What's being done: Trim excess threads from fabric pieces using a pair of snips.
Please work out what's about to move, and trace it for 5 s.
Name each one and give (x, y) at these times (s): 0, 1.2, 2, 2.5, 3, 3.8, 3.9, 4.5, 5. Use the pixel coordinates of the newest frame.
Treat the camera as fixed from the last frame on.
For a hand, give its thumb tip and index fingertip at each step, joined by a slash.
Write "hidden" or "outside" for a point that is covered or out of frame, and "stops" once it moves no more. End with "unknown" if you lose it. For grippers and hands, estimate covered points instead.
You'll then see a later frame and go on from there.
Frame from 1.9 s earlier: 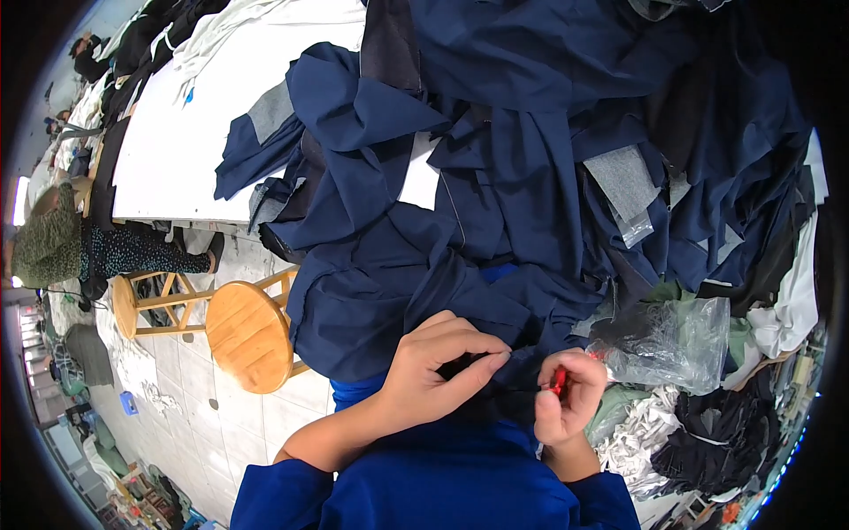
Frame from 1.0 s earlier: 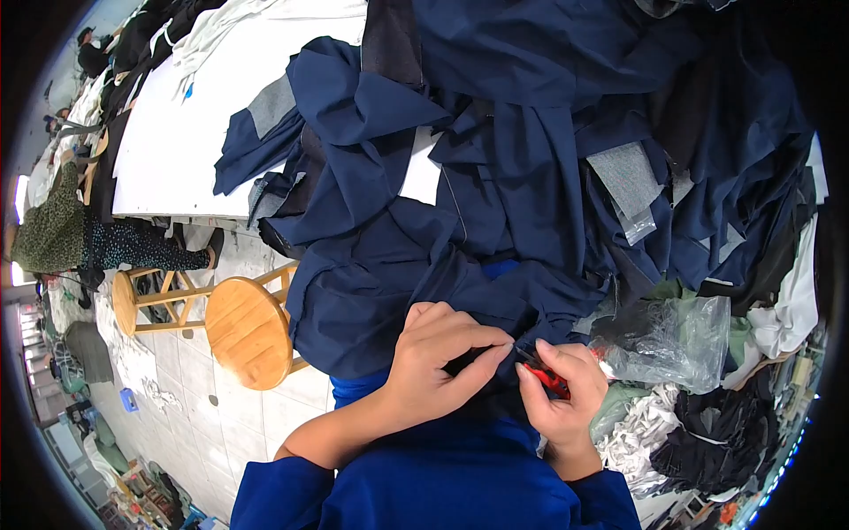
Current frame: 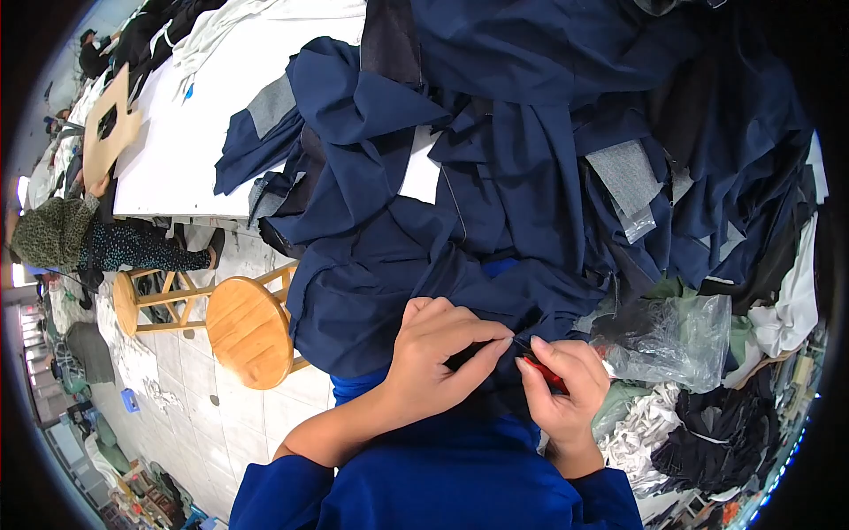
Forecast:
red thread snips: (543, 368) (541, 369) (569, 362) (661, 331) (651, 334) (563, 372) (570, 376) (549, 370) (553, 365)
left hand: (495, 344)/(501, 336) (496, 346)/(501, 337) (501, 349)/(505, 340) (505, 357)/(510, 353) (504, 361)/(510, 354) (512, 364)/(516, 348) (511, 362)/(513, 350) (498, 344)/(502, 335) (500, 344)/(505, 331)
right hand: (524, 359)/(538, 343) (525, 362)/(537, 347) (542, 358)/(572, 327) (645, 312)/(641, 304) (625, 322)/(627, 318) (529, 361)/(534, 354) (536, 355)/(538, 352) (525, 370)/(542, 348) (527, 361)/(543, 344)

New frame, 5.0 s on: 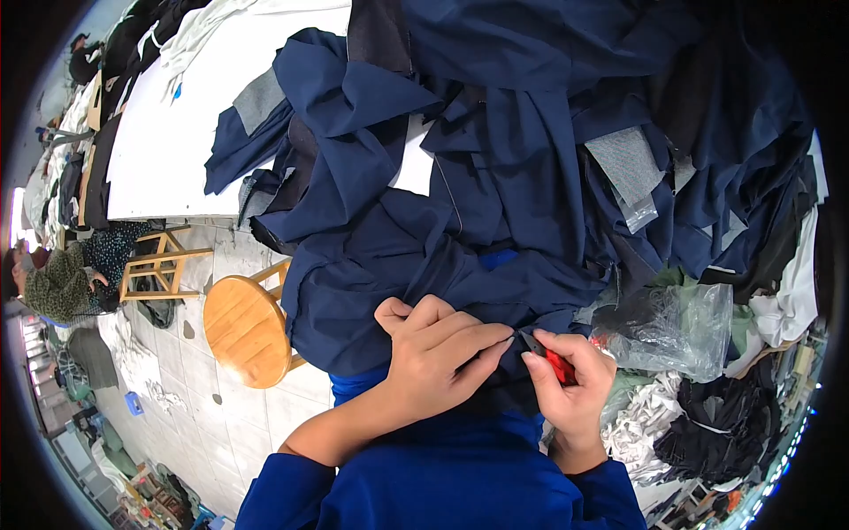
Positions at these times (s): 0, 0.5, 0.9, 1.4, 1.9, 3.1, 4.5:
red thread snips: (553, 362) (551, 356) (571, 340) (651, 310) (641, 295) (576, 316) (608, 345)
navy garment with gray patches: (415, 285) (416, 287) (415, 283) (414, 282) (414, 288) (392, 306) (452, 329)
left hand: (498, 341)/(503, 329) (487, 348)/(504, 330) (494, 336)/(490, 334) (480, 326)/(478, 329) (473, 328)/(477, 330) (457, 431)/(456, 431) (373, 312)/(364, 294)
right hand: (527, 358)/(543, 340) (530, 355)/(543, 337) (538, 353)/(559, 296) (637, 297)/(622, 299) (623, 283)/(613, 283) (588, 280)/(581, 289) (574, 376)/(577, 363)

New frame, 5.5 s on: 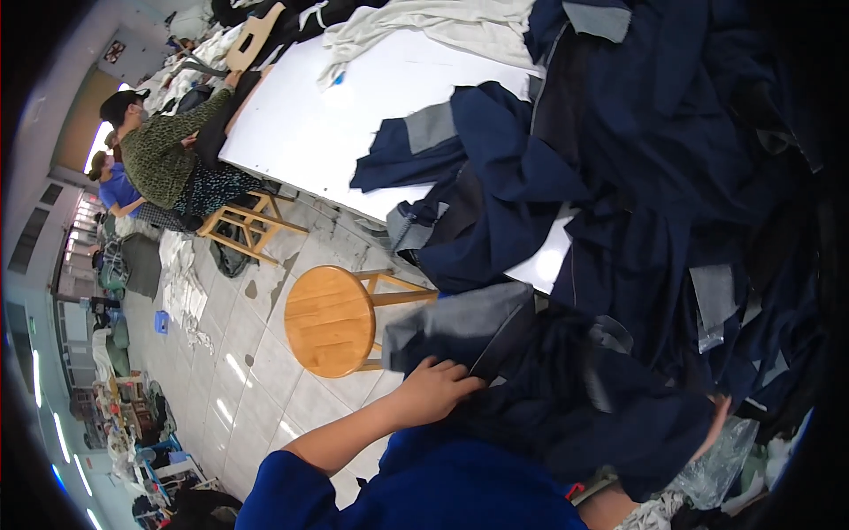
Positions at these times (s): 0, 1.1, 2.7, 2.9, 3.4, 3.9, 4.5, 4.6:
red thread snips: hidden hidden (624, 405) (565, 405) (563, 397) (652, 386) (581, 340) (562, 328)
navy garment with gray patches: (544, 384) (507, 311) (501, 310) (501, 310) (500, 302) (508, 340) (214, 258) (205, 214)
left hand: (468, 405)/(484, 378) (480, 337)/(466, 328) (480, 378)/(451, 313) (488, 383)/(453, 315) (509, 406)/(512, 338) (495, 404)/(518, 384) (84, 345)/(87, 297) (61, 227)/(76, 174)
right hand: (710, 411)/(727, 397) (722, 407)/(730, 393) (596, 400)/(610, 394) (538, 411)/(554, 387) (538, 395)/(551, 362) (673, 359)/(655, 368) (519, 269)/(522, 261) (549, 336)/(543, 331)

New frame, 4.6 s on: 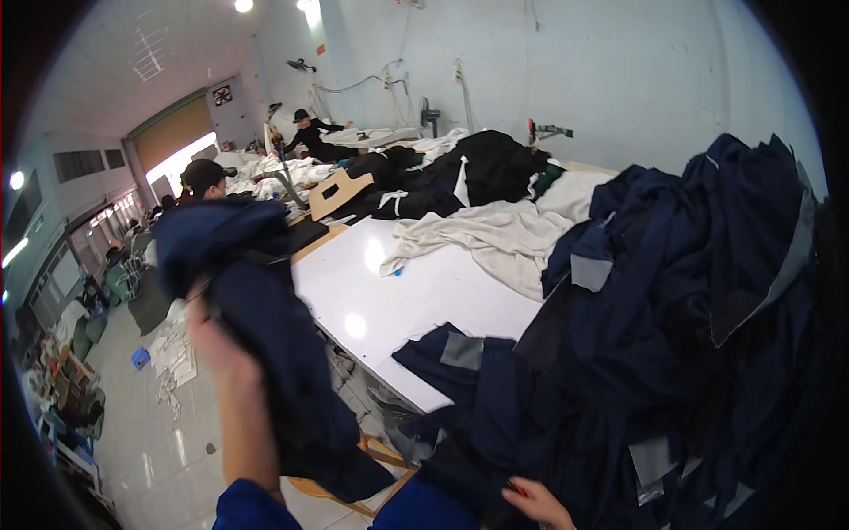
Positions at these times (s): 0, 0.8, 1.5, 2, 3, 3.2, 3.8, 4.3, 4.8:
red thread snips: (517, 490) hidden hidden hidden hidden (575, 488) hidden hidden hidden
navy garment with gray patches: (272, 331) (477, 336) stops
navy garment with clear tag: hidden (532, 496) (534, 506) (524, 502) (508, 514) (502, 507) (520, 500) (522, 496) (453, 467)
left hand: (204, 276)/(225, 249) (515, 498)/(528, 475) (467, 486)/(470, 493) (448, 505)/(447, 503) (490, 494)/(485, 502) (518, 522)/(513, 529) (463, 493)/(484, 476) (433, 517)/(439, 501) (346, 449)/(355, 433)
right hand: (505, 495)/(501, 492) outside/(579, 528) (613, 497)/(612, 492) (614, 480)/(622, 472) (560, 488)/(564, 490) (566, 486)/(570, 490) (629, 463)/(622, 463) (707, 485)/(705, 473) unknown

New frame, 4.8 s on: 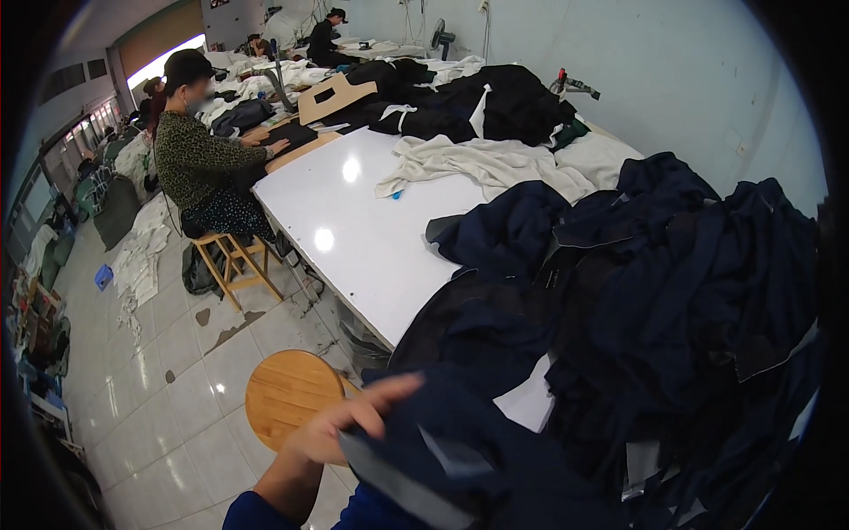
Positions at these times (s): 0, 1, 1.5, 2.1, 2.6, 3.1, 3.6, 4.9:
navy garment with gray patches: (491, 285) (501, 301) (490, 295) (444, 348) (484, 238) (472, 254) stops
navy garment with clear tag: (478, 464) (471, 464) (479, 465) (488, 475) (456, 451) (458, 453) (466, 471) (480, 449)
left hand: (366, 457)/(381, 439) (482, 402)/(499, 389) (507, 359)/(519, 332) (453, 437)/(459, 407) (495, 236)/(511, 201) (482, 363)/(485, 343) (481, 363)/(482, 345) (290, 416)/(277, 399)
right hand: outside (536, 462)/(536, 455) (552, 448)/(549, 446) (556, 447)/(553, 444) (556, 446)/(551, 443) (550, 444)/(547, 440) (550, 441)/(548, 439) (563, 432)/(562, 430)

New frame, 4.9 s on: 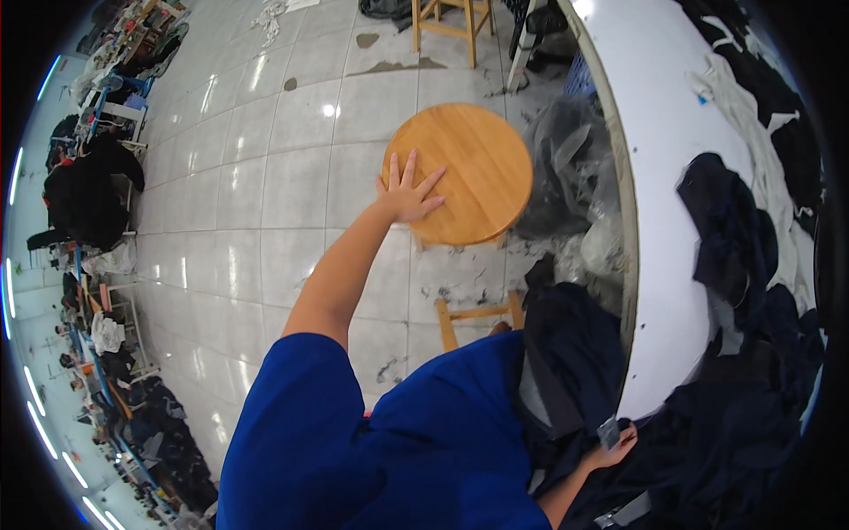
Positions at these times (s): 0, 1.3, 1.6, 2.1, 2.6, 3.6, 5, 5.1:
navy garment with clear tag: (570, 371) (581, 384) (579, 382) (575, 380) (567, 374) (554, 373) (583, 447) (602, 440)
right hand: (630, 430)/(629, 426) (632, 436)/(638, 431) (633, 432)/(638, 430) (632, 431)/(635, 431) (626, 430)/(629, 430) (585, 429)/(594, 425) outside/(546, 519) (556, 510)/(558, 500)

